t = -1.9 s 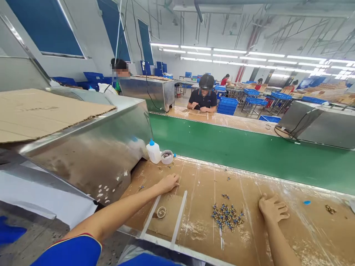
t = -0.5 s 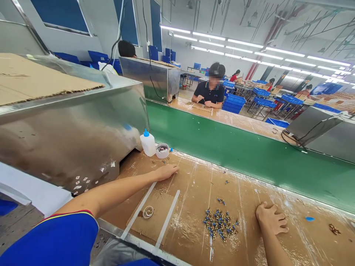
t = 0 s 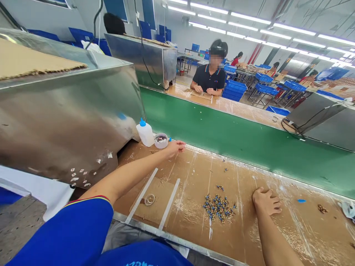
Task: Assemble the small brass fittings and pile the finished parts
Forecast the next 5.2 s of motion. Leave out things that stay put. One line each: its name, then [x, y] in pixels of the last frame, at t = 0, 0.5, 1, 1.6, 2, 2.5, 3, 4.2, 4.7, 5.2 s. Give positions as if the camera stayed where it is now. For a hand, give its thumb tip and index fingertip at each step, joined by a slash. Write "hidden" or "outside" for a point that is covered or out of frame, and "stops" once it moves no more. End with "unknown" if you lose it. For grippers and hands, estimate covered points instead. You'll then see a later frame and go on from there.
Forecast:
left hand: [187, 146]/[185, 144] [188, 130]/[190, 128] [188, 132]/[190, 128] [190, 131]/[192, 129] [190, 134]/[192, 132] [185, 126]/[190, 127] [178, 117]/[184, 118] [145, 159]/[146, 156] [135, 179]/[133, 166] [124, 179]/[137, 172]
right hand: [263, 188]/[270, 191] [264, 188]/[270, 191] [264, 189]/[270, 191] [264, 189]/[270, 191] [264, 189]/[270, 191] [264, 189]/[269, 190] [263, 189]/[269, 190] [245, 186]/[246, 185] [262, 190]/[268, 192] unknown

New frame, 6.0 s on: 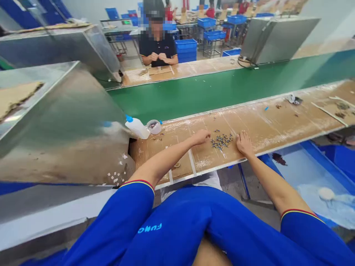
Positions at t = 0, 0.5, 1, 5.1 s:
left hand: [205, 138]/[209, 139] [207, 134]/[207, 125] [214, 115]/[209, 110] unknown
right hand: [237, 136]/[240, 131] [209, 148]/[221, 135] [208, 141]/[220, 131] [213, 104]/[199, 109]

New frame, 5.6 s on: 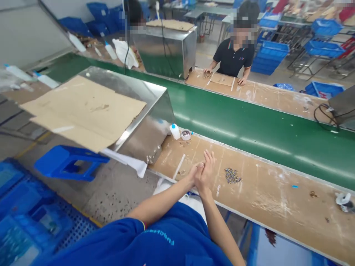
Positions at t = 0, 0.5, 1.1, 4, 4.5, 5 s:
handful of brass caps: hidden [197, 146] [204, 152] stops
right hand: [205, 163]/[205, 152] [212, 174]/[212, 174] [208, 181]/[209, 179] [211, 180]/[209, 179] [210, 179]/[209, 178] [208, 181]/[209, 179]

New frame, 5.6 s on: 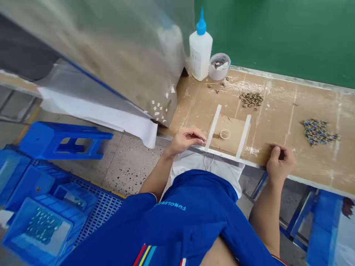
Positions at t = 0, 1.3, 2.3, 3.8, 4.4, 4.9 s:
small blue and brass fitting: [204, 140] [219, 139] [219, 141] [216, 142] [225, 147] [225, 146]
left hand: [207, 144]/[203, 141] [220, 140]/[220, 142] [219, 141]/[220, 143] [218, 142]/[216, 144] [223, 146]/[225, 148] [224, 147]/[222, 149]
right hand: [277, 147]/[271, 147] [233, 131]/[230, 135] [225, 135]/[223, 138] [258, 111]/[258, 111] [229, 145]/[229, 146] [226, 145]/[227, 147]

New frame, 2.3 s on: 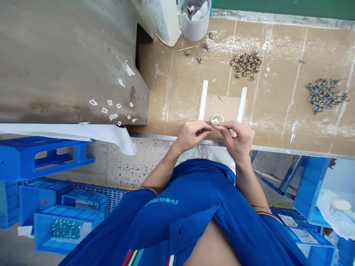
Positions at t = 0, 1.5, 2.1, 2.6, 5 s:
small blue and brass fitting: [211, 132] [207, 134] [219, 138] [219, 137] [301, 104]
left hand: [211, 131]/[212, 133] [210, 135]/[208, 136] [216, 138]/[219, 139] [218, 138]/[215, 140] unknown
right hand: [217, 126]/[214, 128] [254, 82]/[255, 82] [224, 136]/[224, 135] [220, 137]/[221, 136] [304, 116]/[304, 120]

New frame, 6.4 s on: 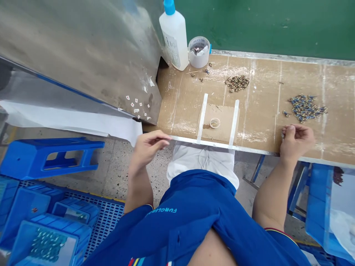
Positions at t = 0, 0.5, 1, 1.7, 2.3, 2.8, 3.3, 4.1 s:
thin wooden glue toothpick: hidden [262, 127] [216, 122] [213, 127] [210, 129] [219, 122] [226, 117] [236, 111]
left hand: [172, 140]/[171, 141] [207, 136]/[208, 135] [208, 133]/[208, 134] stops
right hand: [289, 129]/[293, 128] [269, 122]/[268, 125] [217, 122]/[216, 123] [218, 126]/[215, 127] [215, 127]/[212, 130] [225, 120]/[222, 122] [238, 88]/[237, 88] [240, 113]/[236, 114]

